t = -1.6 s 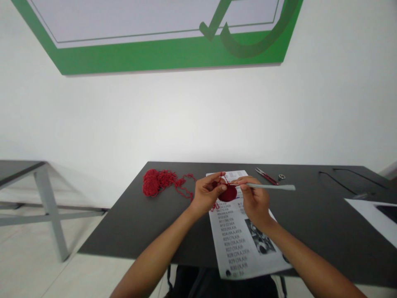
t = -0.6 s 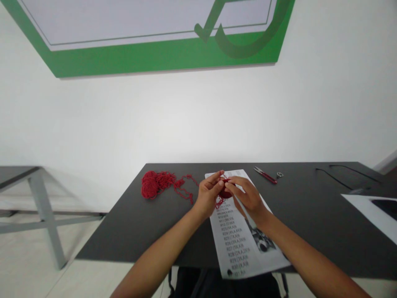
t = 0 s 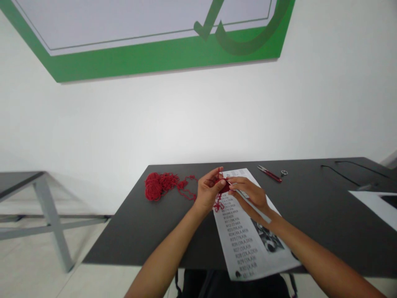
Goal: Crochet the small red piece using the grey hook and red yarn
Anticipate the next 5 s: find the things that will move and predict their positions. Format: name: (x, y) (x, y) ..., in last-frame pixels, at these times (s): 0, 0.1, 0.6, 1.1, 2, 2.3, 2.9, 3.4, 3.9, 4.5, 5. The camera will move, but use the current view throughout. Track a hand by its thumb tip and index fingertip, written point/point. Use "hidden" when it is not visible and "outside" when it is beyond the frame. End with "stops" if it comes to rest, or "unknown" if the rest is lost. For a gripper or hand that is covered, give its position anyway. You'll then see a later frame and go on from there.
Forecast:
grey crochet hook: (249, 203) (248, 201) (247, 205) (255, 191) (253, 197) (254, 196) (257, 195) (254, 188) (255, 185) (262, 182) (265, 188)
small red crocheted piece: (224, 186) (222, 184) (219, 182) (228, 188) (226, 193) (226, 194) (221, 193) (221, 194) (228, 188) stops
right hand: (231, 192)/(228, 189) (230, 191)/(228, 190) (230, 191)/(226, 188) (238, 183)/(235, 185) (233, 189)/(235, 190) (234, 191)/(235, 192) (238, 191)/(234, 192) (243, 185)/(239, 189) (237, 181)/(234, 179) (242, 179)/(239, 180) (240, 183)/(237, 183)

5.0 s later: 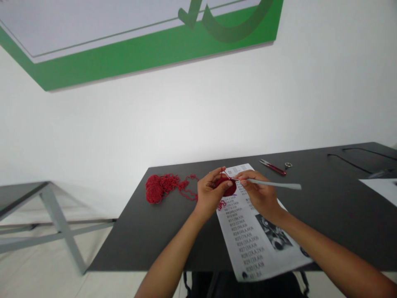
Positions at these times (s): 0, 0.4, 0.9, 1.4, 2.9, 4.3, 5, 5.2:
grey crochet hook: (268, 184) (265, 192) (254, 201) (252, 203) (251, 204) (258, 189) stops
small red crocheted piece: (228, 187) (227, 186) (223, 182) (230, 185) (221, 178) (232, 187) (227, 191) (225, 191)
left hand: (234, 183)/(226, 169) (232, 182)/(225, 168) (229, 182)/(226, 170) (223, 175)/(228, 173) (224, 177)/(224, 166) (236, 183)/(231, 171) (227, 181)/(229, 169) (225, 182)/(227, 168)
right hand: (241, 180)/(238, 181) (237, 186)/(233, 184) (234, 187)/(227, 184) (236, 185)/(230, 180) (232, 189)/(229, 190) (237, 180)/(233, 181) (240, 186)/(239, 186) (241, 187)/(241, 187)

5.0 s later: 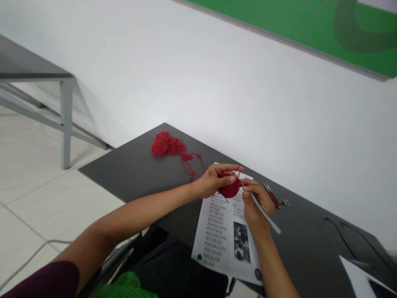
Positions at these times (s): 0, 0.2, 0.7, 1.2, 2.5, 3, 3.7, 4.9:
grey crochet hook: (258, 205) (260, 206) (262, 208) (266, 202) (279, 201) (280, 207) (256, 212) (265, 211)
small red crocheted piece: (230, 187) (229, 187) (226, 184) (235, 190) (234, 191) (235, 190) (234, 189) (230, 175)
left hand: (238, 180)/(243, 171) (237, 179)/(243, 169) (233, 176)/(240, 169) (242, 190)/(245, 173) (239, 180)/(241, 170) (240, 182)/(242, 169) (240, 184)/(242, 172) (238, 176)/(240, 162)
right hand: (244, 191)/(243, 191) (246, 193)/(244, 193) (248, 194)/(247, 192) (254, 188)/(249, 188) (255, 188)/(249, 189) (251, 188)/(247, 189) (238, 189)/(236, 187) (247, 190)/(242, 185)

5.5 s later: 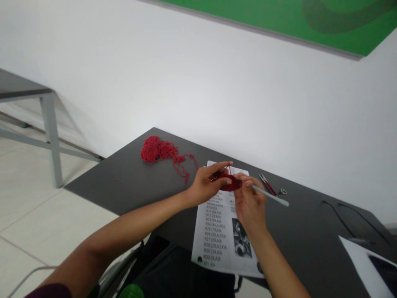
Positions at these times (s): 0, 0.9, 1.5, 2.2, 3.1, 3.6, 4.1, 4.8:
grey crochet hook: (264, 192) (255, 203) (257, 203) (260, 196) (272, 195) (270, 201) (246, 210) (246, 204)
small red crocheted piece: (228, 182) (223, 185) (220, 182) (219, 183) (227, 185) (226, 183) (224, 180) (221, 175)
left hand: (232, 181)/(232, 164) (227, 177)/(232, 164) (223, 171)/(230, 162) (221, 171)/(229, 165) (232, 184)/(234, 166) (232, 185)/(233, 166) (232, 185)/(234, 168) (227, 173)/(226, 159)
right hand: (247, 181)/(241, 180) (236, 187)/(237, 186) (241, 191)/(237, 189) (250, 185)/(243, 188) (249, 183)/(243, 183) (244, 184)/(239, 184) (231, 188)/(228, 184) (230, 186)/(227, 184)

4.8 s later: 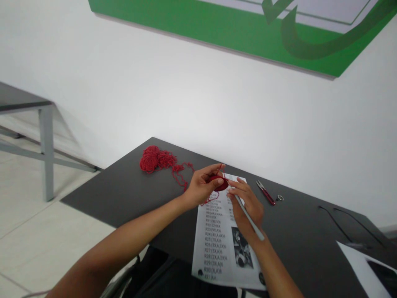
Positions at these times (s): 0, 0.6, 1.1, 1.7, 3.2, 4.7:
grey crochet hook: (245, 212) (257, 195) (250, 212) (250, 209) (254, 201) (266, 198)
small red crocheted piece: (220, 183) (224, 188) (228, 192) (223, 193) (219, 192) (226, 196)
left hand: (225, 181)/(224, 167) (228, 185)/(227, 173) (231, 190)/(230, 176) (225, 183)/(229, 173) (220, 180)/(226, 175) (227, 184)/(229, 175)
right hand: (229, 194)/(226, 192) (247, 187)/(240, 191) (235, 190)/(231, 187) (233, 194)/(232, 194) (248, 190)/(241, 196) (247, 191)/(241, 190)

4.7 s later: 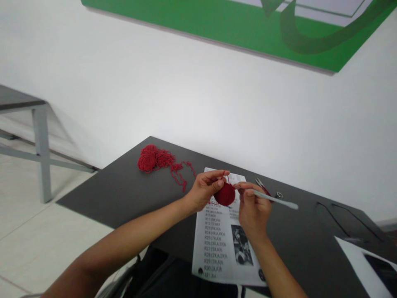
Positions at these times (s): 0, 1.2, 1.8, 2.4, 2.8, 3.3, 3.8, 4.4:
grey crochet hook: (265, 196) (239, 212) (247, 206) (257, 193) (256, 204) (248, 208) (252, 207) (253, 198)
small red crocheted piece: (225, 195) (226, 189) (218, 179) (224, 188) (229, 191) (221, 193) (219, 191) (217, 193)
right hand: (246, 189)/(241, 188) (231, 192)/(227, 186) (230, 190)/(228, 187) (244, 184)/(239, 186) (236, 187)/(231, 184) (229, 193)/(228, 191) (235, 194)/(230, 193) (245, 190)/(238, 195)

